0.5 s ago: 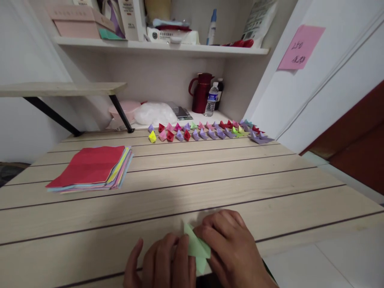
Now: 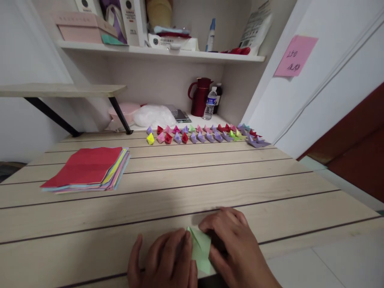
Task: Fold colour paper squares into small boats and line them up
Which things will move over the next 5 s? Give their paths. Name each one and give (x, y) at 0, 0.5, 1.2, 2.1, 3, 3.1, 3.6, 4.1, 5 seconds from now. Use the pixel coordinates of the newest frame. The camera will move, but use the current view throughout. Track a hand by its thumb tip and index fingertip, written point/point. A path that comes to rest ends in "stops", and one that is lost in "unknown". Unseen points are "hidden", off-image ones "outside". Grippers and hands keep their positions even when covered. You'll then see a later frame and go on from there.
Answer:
light green folded paper: (201, 250) (200, 255) (192, 265) (204, 261) (203, 264) (203, 263) (203, 260) (202, 259) (204, 263)
right hand: (214, 238)/(204, 236) (207, 242)/(196, 244) outside/(190, 253) (222, 263)/(211, 248) (220, 273)/(210, 269) (219, 269)/(208, 263) (223, 266)/(208, 264) outside/(202, 262) outside/(204, 260)

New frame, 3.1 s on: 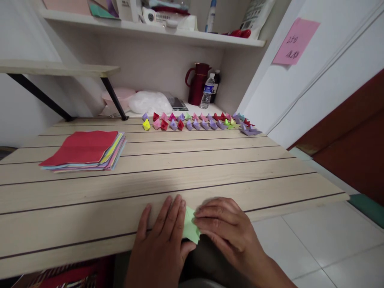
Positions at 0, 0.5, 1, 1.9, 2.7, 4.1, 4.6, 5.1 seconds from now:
light green folded paper: (191, 226) (191, 224) (190, 224) (192, 226) (191, 229) (184, 228) (194, 225) (205, 221)
left hand: (184, 235)/(187, 207) (182, 230)/(186, 206) (179, 231)/(187, 207) (182, 234)/(190, 209) (181, 220)/(188, 207) unknown
right hand: (204, 229)/(195, 225) (207, 226)/(195, 225) (199, 253)/(190, 225) (202, 244)/(192, 223) (195, 211)/(195, 214) (199, 236)/(185, 223) unknown

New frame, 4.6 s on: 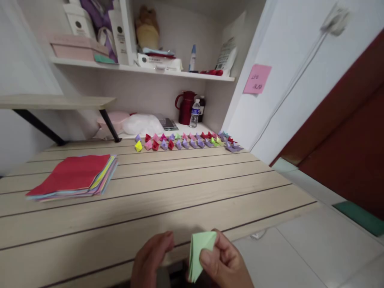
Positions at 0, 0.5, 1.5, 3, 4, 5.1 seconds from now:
light green folded paper: (183, 247) (192, 242) (190, 248) (186, 238) (191, 237) (201, 211)

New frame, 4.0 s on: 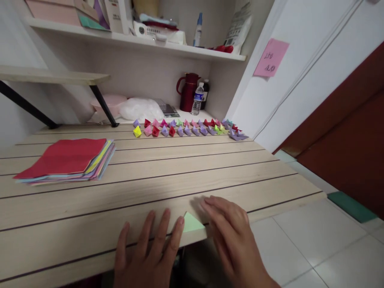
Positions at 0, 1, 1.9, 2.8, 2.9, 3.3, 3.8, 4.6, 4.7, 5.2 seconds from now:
light green folded paper: (191, 223) (204, 198) (171, 139) (170, 140) (171, 143) (174, 142) (172, 144) (174, 144) (173, 145) (178, 150)
right hand: (216, 225)/(201, 204) (206, 207)/(206, 192) (172, 140)/(175, 145) (174, 139)/(177, 148) (178, 134)/(178, 145) (178, 138)/(173, 133) (178, 139)/(173, 137) (175, 143)/(173, 140) (173, 146)/(173, 141) (177, 147)/(177, 147)

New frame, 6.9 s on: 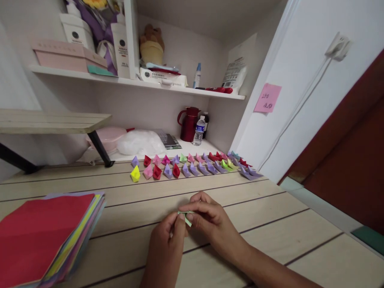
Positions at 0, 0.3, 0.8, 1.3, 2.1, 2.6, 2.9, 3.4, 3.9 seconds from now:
light green folded paper: (186, 218) (187, 216) (186, 208) (184, 206) (189, 213) (175, 204) (181, 205) (183, 208) (176, 209)
left hand: (185, 215)/(185, 233) (186, 214)/(188, 227) (184, 210)/(183, 229) (184, 214)/(182, 231) (186, 212)/(186, 214) (176, 204)/(175, 205) (181, 204)/(177, 211) (181, 206)/(171, 192) (179, 205)/(178, 201)
right hand: (188, 215)/(181, 212) (188, 214)/(183, 212) (189, 220)/(183, 194) (191, 213)/(189, 187) (188, 213)/(189, 189) (186, 213)/(186, 209) (186, 212)/(187, 208) (189, 207)/(192, 212) (180, 222)/(180, 212)

